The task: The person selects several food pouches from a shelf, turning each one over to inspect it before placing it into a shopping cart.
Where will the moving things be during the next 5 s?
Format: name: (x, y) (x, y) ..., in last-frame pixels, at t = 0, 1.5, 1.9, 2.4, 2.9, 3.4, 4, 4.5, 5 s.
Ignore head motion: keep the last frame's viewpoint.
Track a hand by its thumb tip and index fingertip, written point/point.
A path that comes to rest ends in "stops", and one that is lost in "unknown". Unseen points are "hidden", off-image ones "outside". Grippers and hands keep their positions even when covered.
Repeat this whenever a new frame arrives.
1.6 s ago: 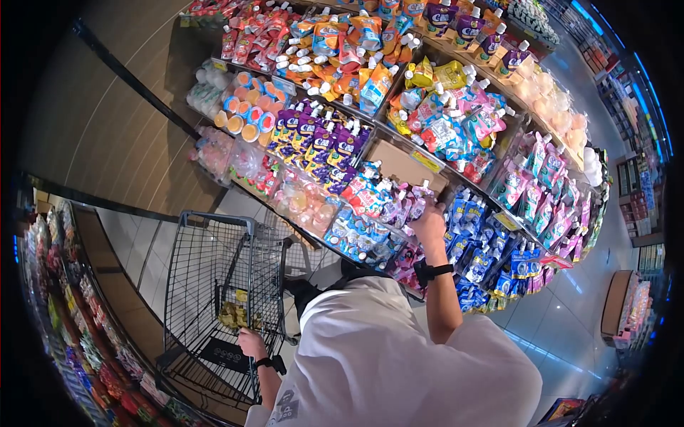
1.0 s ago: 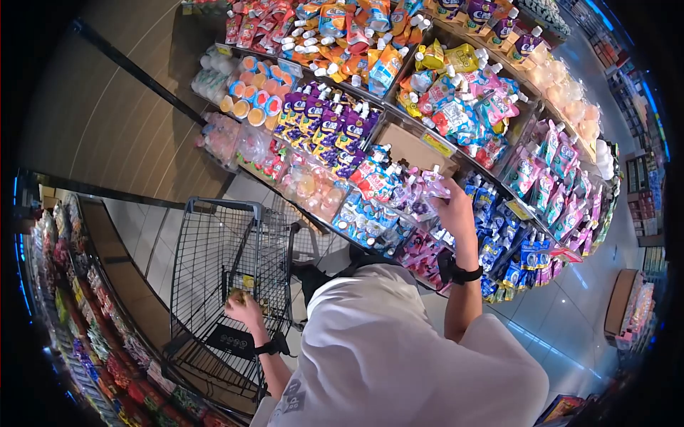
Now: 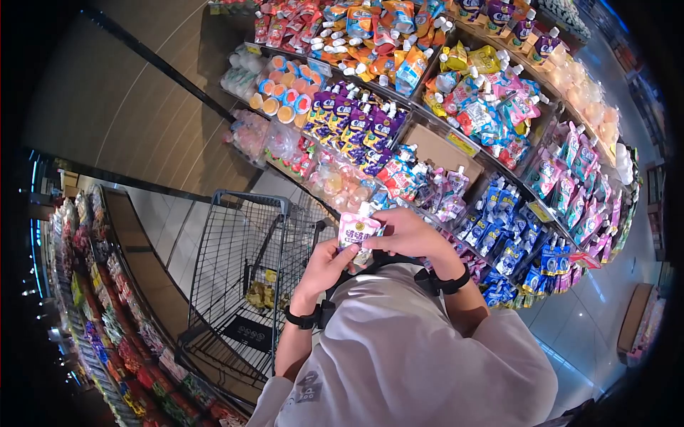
pale purple spouted jelly pouch: (359, 232) (212, 315) (246, 319) (247, 303) stops
pale purple spouted jelly pouch: hidden hidden hidden hidden hidden hidden (438, 189) (434, 197) (333, 272)
left hand: (357, 248)/(362, 249) (192, 332)/(196, 324) (246, 325)/(242, 321) (245, 323)/(252, 321) (266, 300)/(272, 306) (269, 292)/(276, 300) (268, 294)/(275, 302) (272, 295)/(275, 299) (267, 287)/(271, 280)
right hand: (368, 241)/(365, 224) (277, 309)/(273, 298) (288, 316)/(283, 304) (313, 323)/(313, 309) (350, 301)/(352, 288) (426, 222)/(434, 215) (426, 193)/(434, 198) (438, 203)/(442, 202) (344, 268)/(346, 272)

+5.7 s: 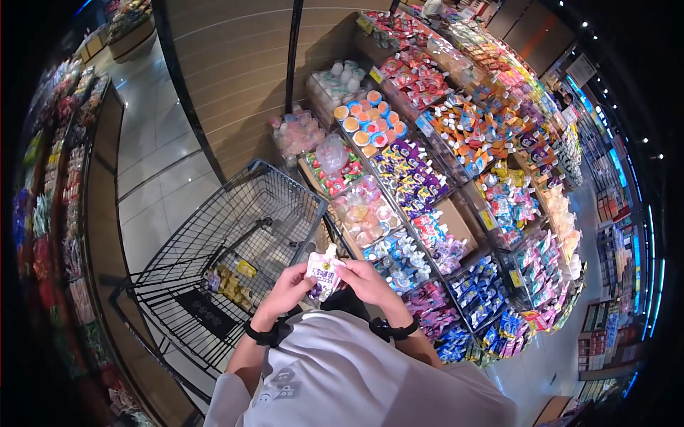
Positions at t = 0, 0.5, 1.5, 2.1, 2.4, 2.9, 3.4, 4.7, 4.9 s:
pale purple spouted jelly pouch: (323, 275) (322, 289) (327, 297) (327, 290) (325, 285) (213, 230) (229, 294) (238, 270) (238, 270)
left hand: (315, 275)/(323, 272) (324, 272)/(322, 283) (338, 292)/(335, 291) (328, 276)/(333, 282) (331, 292)/(334, 286) (219, 238)/(220, 226) (233, 286)/(232, 286) (283, 273)/(283, 275) (283, 273)/(282, 273)
right hand: (337, 269)/(331, 275) (332, 284)/(335, 293) (342, 296)/(345, 301) (342, 287)/(344, 294) (343, 284)/(347, 290) (353, 283)/(354, 284) (362, 286)/(362, 285) (431, 261)/(437, 256) (429, 259)/(436, 255)

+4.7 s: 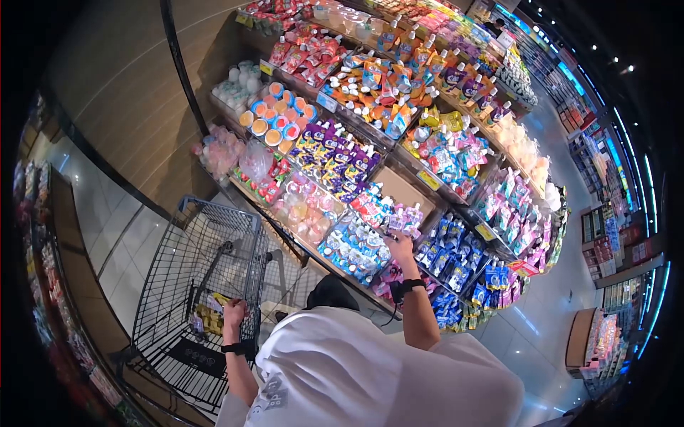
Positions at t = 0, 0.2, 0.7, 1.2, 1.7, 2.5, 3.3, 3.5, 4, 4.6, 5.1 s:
pale purple spouted jelly pouch: (395, 230) (392, 229) (404, 233) (358, 286) (340, 329) (368, 373) (376, 376) (365, 377) (320, 376) (212, 338) (215, 321)
left hand: (242, 300)/(244, 301) (242, 300)/(243, 300) (237, 301)/(237, 302) (312, 319)/(314, 313) (347, 336)/(351, 332) (374, 370)/(373, 374) (381, 371)/(374, 376) (365, 374)/(356, 379) (307, 384)/(311, 389) (191, 334)/(200, 342) (209, 318)/(207, 317)
right hand: (384, 240)/(391, 231) (381, 238)/(389, 231) (399, 239)/(399, 234) (369, 306)/(365, 300) (353, 351)/(356, 327) (379, 390)/(380, 388) (387, 392)/(383, 389) (373, 390)/(373, 386) (327, 391)/(326, 389) (216, 346)/(219, 335) (238, 320)/(238, 311)

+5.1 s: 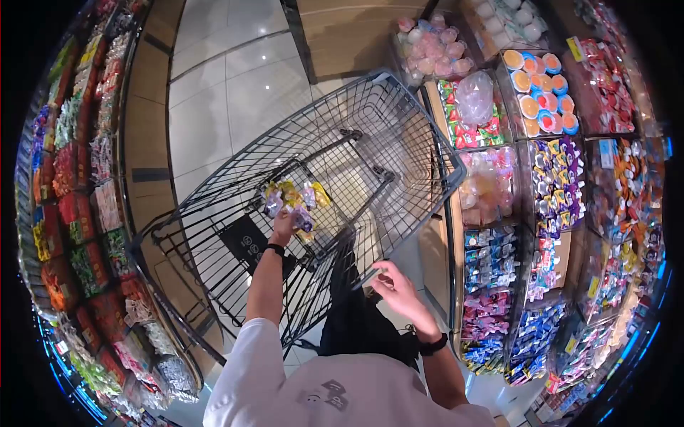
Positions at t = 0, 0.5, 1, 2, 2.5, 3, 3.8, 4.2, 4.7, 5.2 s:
yellow spouted jelly pouch: hidden (302, 233) (305, 231) (315, 237) (363, 257) (503, 319) (556, 276) (565, 254) (565, 243) (568, 256)
left hand: (298, 214)/(294, 209) (304, 232)/(299, 237) (313, 237)/(311, 242) (319, 240)/(319, 250) (357, 285)/(348, 286) (492, 342)/(490, 324) (458, 342)/(454, 335) (439, 336)/(436, 328) (447, 329)/(443, 322) (462, 320)/(458, 314)
right hand: (374, 281)/(377, 266) (370, 284)/(371, 265) (369, 283)/(370, 263) (374, 290)/(375, 272) (379, 294)/(377, 268) (498, 326)/(497, 311) (559, 275)/(554, 270) (565, 261)/(568, 254) (564, 250)/(566, 250) (555, 282)/(559, 279)

